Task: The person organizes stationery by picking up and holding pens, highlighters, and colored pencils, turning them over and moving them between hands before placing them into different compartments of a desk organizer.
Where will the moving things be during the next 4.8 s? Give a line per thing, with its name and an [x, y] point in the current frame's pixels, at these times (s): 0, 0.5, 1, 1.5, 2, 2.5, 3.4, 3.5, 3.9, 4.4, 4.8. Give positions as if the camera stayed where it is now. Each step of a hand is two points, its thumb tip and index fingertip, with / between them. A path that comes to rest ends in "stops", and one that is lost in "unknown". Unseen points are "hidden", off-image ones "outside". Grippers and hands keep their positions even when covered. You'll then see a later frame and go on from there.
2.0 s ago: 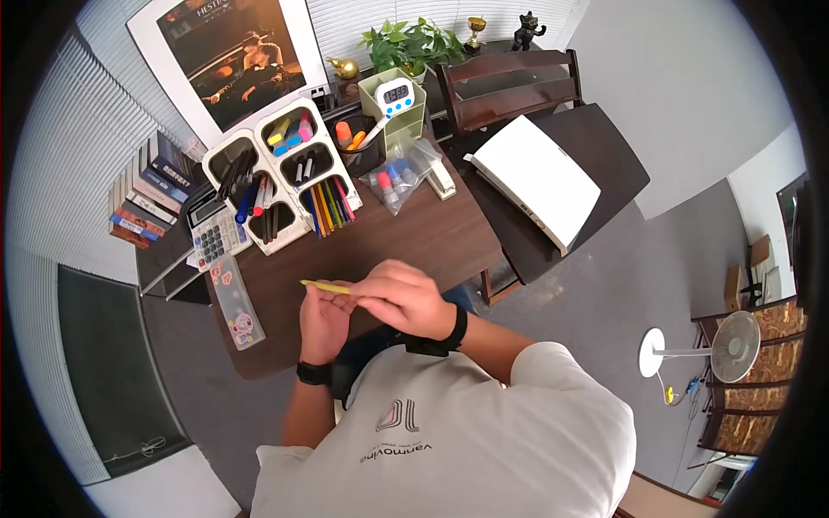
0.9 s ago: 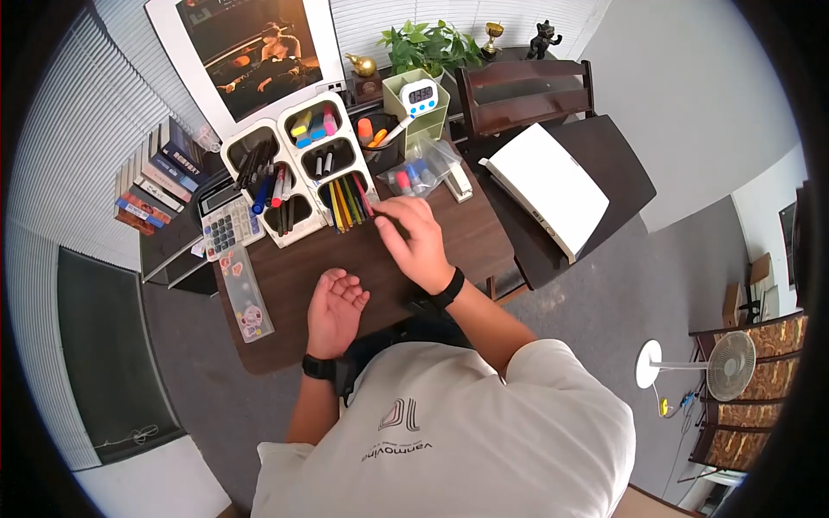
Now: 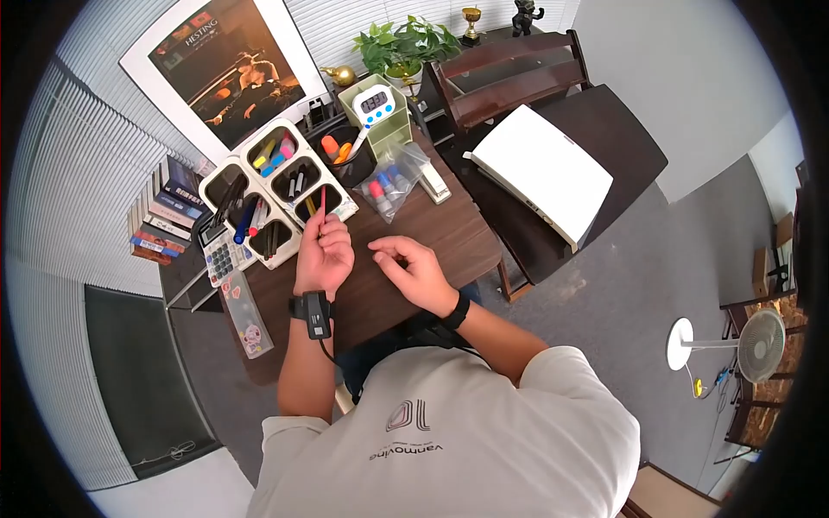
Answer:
bunch of colored pencils: [319, 211] [356, 265] [402, 256] [391, 252] [342, 294] [308, 298] [325, 300] stops
navy pencil: hidden hidden hidden hidden hidden [322, 292] [323, 235] [314, 233] [309, 230] stops
pink pencil: [323, 205] hidden hidden hidden hidden hidden hidden hidden hidden [337, 295] [329, 292]
left hand: [318, 209]/[322, 220] [379, 299]/[376, 293] [349, 231]/[335, 206] [335, 231]/[323, 209] [358, 292]/[347, 269] [301, 285]/[310, 278] [322, 300]/[314, 270] [319, 298]/[314, 271] stops
right hand: [379, 257]/[375, 245] [345, 275]/[342, 268] [378, 265]/[398, 253] [374, 269]/[381, 254] [337, 304]/[328, 283] [333, 311]/[328, 290] [321, 241]/[320, 226] [313, 240]/[319, 234] [311, 247]/[314, 228] [350, 315]/[358, 305] [362, 293]/[356, 281]

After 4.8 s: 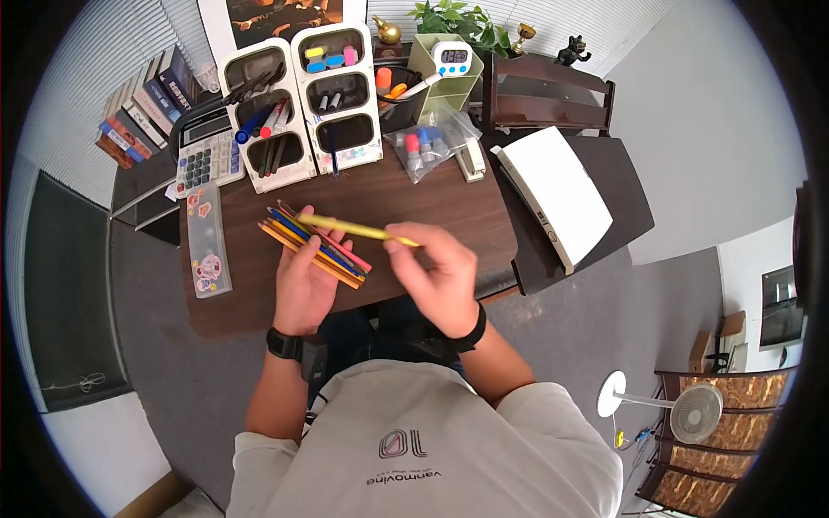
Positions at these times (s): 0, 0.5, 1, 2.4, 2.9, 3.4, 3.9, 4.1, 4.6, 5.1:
light yellow pencil: [359, 231] [346, 149] [337, 149] stops
pink pencil: [326, 238] [324, 238] [323, 237] [343, 147] stops
black pencil: hidden hidden hidden hidden [333, 239] [380, 216] [355, 160] [349, 148] stops
blue pencil: [316, 242] [317, 244] [316, 245] [319, 243] [320, 233] [321, 232] [321, 233] [322, 234] [338, 232] [385, 154]
right hand: [392, 245]/[394, 228] [354, 179]/[352, 154] [361, 208]/[360, 191] [353, 182]/[349, 160] [359, 262]/[367, 249] [411, 252]/[414, 233] [361, 176]/[356, 150] [363, 180]/[358, 153] [378, 245]/[380, 236] [395, 178]/[398, 159]

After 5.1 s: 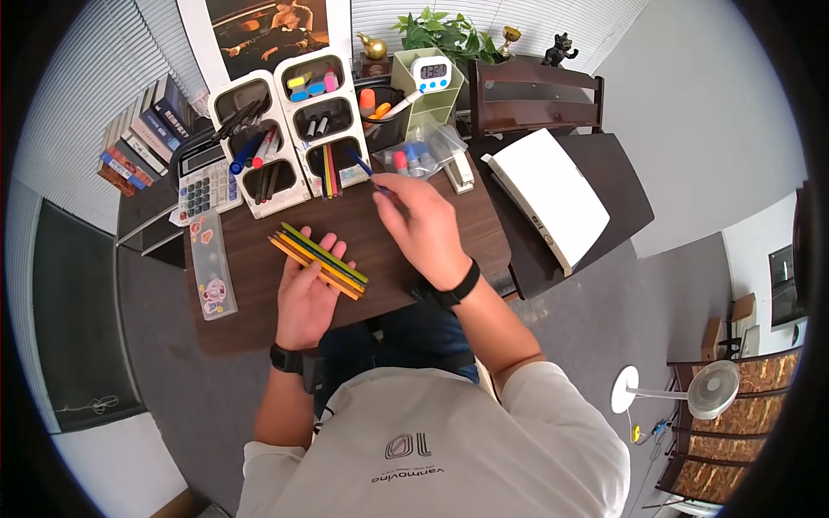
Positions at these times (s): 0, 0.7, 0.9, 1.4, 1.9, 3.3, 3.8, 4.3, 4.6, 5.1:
bunch of colored pencils: [319, 260] [317, 263] [318, 263] [317, 265] [318, 265] [302, 263] stops
blue pencil: [370, 175] [339, 169] [339, 169] [339, 169] [339, 169] [339, 169] [339, 169] hidden hidden hidden
light green pencil: [325, 253] [323, 257] [327, 254] [386, 189] [347, 167] stops
dark green pencil: [323, 258] [320, 262] [320, 261] [321, 258] [322, 258] [381, 201] [351, 177] [340, 170] stops
golden yellow pencil: [320, 262] [318, 264] [316, 258] [317, 264] [320, 262] [302, 253] stops
left hand: [318, 264]/[310, 229] [314, 264]/[309, 232] [319, 259]/[312, 229] [313, 268]/[308, 229] [315, 266]/[309, 230] [295, 252]/[309, 228] [290, 258]/[308, 229] [291, 257]/[307, 229] [293, 257]/[309, 228] [310, 260]/[310, 231]
right hand: [380, 199]/[381, 180] [355, 256]/[361, 247] [356, 280]/[365, 274] [404, 211]/[405, 193] [356, 199]/[351, 171] [418, 226]/[417, 209] [360, 193]/[355, 168] [351, 192]/[340, 168] [350, 196]/[344, 172] [353, 283]/[356, 274]

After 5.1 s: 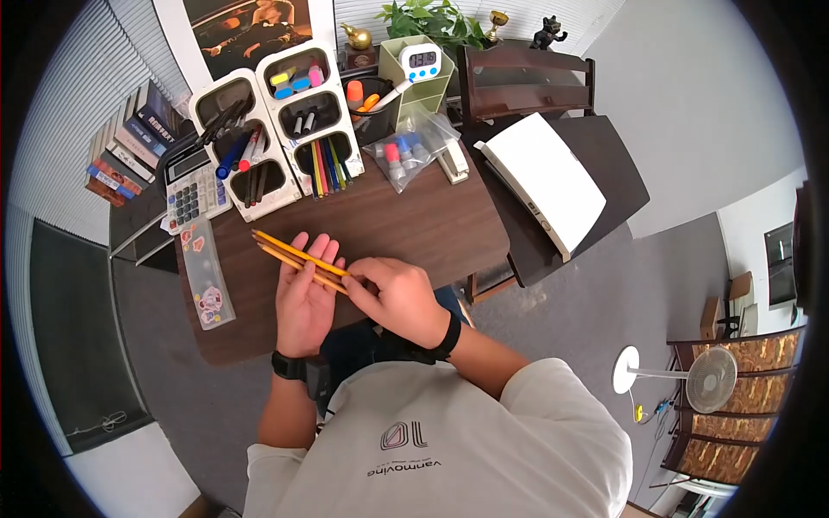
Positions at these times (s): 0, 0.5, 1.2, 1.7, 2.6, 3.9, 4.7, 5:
bunch of colored pencils: [302, 260] [310, 266] [309, 263] hidden hidden [323, 169] [377, 229] [397, 229]
pink pencil: [323, 167] hidden hidden hidden hidden hidden [358, 219] hidden
golden yellow pencil: [303, 254] [336, 188] [307, 173] [307, 173] [307, 173] hidden [387, 232] hidden
brown pencil: [301, 259] [306, 259] [308, 258] [364, 228] [344, 162] hidden hidden hidden
left hand: [305, 262]/[303, 232] [308, 270]/[308, 230] [300, 261]/[300, 232] [300, 260]/[303, 230] [276, 258]/[311, 231] [302, 159]/[347, 173] [388, 268]/[381, 261] [365, 277]/[357, 243]
right hand: [351, 284]/[353, 274] [358, 211]/[357, 194] [344, 302]/[340, 275] [409, 253]/[411, 239] [348, 312]/[327, 294] [360, 221]/[346, 184] [360, 252]/[359, 214] [369, 241]/[378, 223]

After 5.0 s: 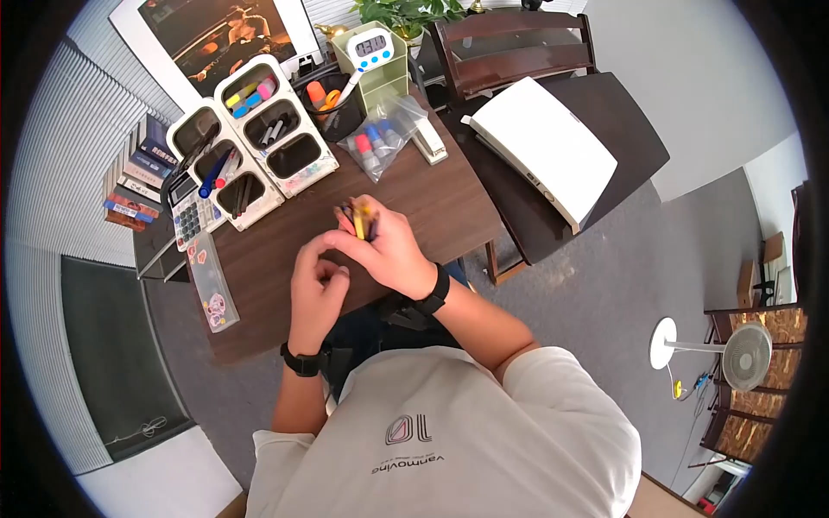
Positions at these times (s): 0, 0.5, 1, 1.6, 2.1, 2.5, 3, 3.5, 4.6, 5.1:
bunch of colored pencils: [359, 221] [344, 237] [307, 241] [334, 236] [332, 231] [320, 234] [312, 229] [312, 237] [302, 248] [300, 244]
navy pencil: hidden hidden hidden hidden hidden hidden [324, 235] [330, 217] [284, 194] [286, 178]
golden yellow pencil: hidden hidden hidden hidden hidden hidden hidden [326, 230] [324, 256] [313, 234]
left hand: [345, 271]/[335, 238] [362, 241]/[357, 218] [319, 218]/[335, 231] [359, 224]/[364, 230] [364, 221]/[366, 229] [356, 223]/[358, 237] [303, 195]/[317, 217] [301, 226]/[317, 207] [299, 231]/[319, 220] [301, 229]/[314, 218]
right hand: [329, 238]/[340, 218] [338, 255]/[336, 238] [331, 265]/[329, 244] [336, 253]/[326, 231] [337, 250]/[328, 232] [338, 251]/[328, 231] [338, 255]/[333, 227] [353, 234]/[348, 214] [286, 204]/[281, 176] [337, 281]/[327, 257]

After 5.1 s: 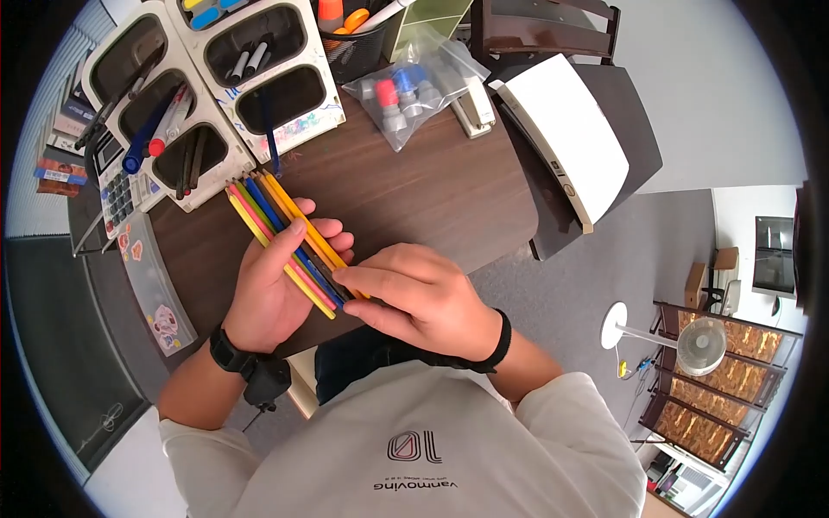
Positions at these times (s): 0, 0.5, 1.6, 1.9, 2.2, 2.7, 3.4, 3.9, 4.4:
pink pencil: [281, 250] [285, 250] [281, 250] [285, 250] [293, 251] [291, 245] [288, 246] [289, 249] [297, 239]
blue pencil: [291, 241] [294, 242] [290, 241] [297, 245] [304, 247] [309, 233] [305, 236] [313, 222] [311, 126]
light green pencil: hidden hidden [279, 235] [285, 238] [291, 239] [300, 241] [295, 242] [294, 242] [304, 237]
golden yellow pencil: [310, 228] [316, 117] [274, 129] stops
light orange pencil: [302, 231] [313, 237] [297, 227] [338, 253] [314, 118] [283, 126] stops
left hand: [291, 221]/[309, 201] [282, 221]/[319, 192] [286, 222]/[310, 192] [286, 218]/[320, 190] [292, 232]/[328, 194] [296, 233]/[314, 198] [294, 229]/[313, 197] [301, 227]/[314, 198] [303, 246]/[315, 187]
right hand: [357, 308]/[345, 277] [357, 187]/[341, 149] [348, 314]/[328, 281] [382, 315]/[377, 287] [356, 177]/[344, 143] [317, 175]/[294, 147] [313, 181]/[294, 147] [361, 313]/[342, 279] [339, 175]/[321, 140]

